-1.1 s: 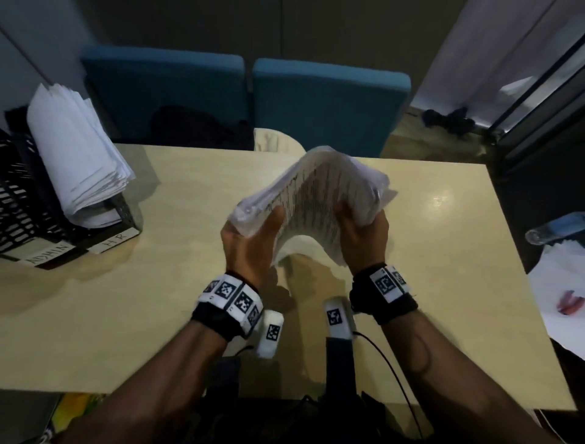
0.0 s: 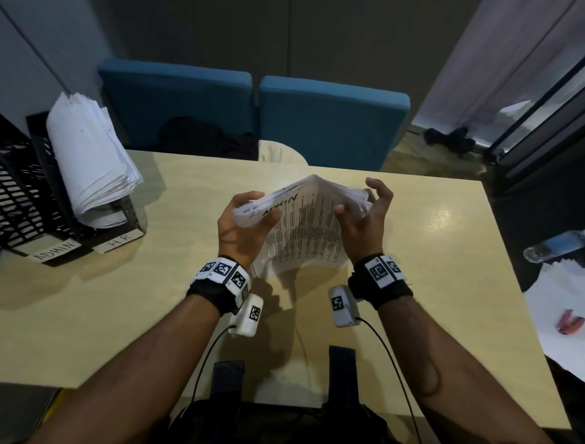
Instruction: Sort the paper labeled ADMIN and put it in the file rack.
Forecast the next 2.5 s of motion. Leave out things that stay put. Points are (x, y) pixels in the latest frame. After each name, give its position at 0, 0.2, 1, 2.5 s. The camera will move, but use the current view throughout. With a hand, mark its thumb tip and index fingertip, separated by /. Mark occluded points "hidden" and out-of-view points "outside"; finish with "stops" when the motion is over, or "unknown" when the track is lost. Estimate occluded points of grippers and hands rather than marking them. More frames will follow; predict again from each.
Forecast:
stack of printed papers labeled ADMIN: (303, 220) (303, 216) (157, 191) outside
left hand: (280, 214)/(261, 200) (275, 209)/(262, 204) (90, 209)/(98, 232) outside
right hand: (339, 199)/(367, 184) (331, 196)/(339, 193) (226, 197)/(233, 195) (214, 249)/(210, 247)

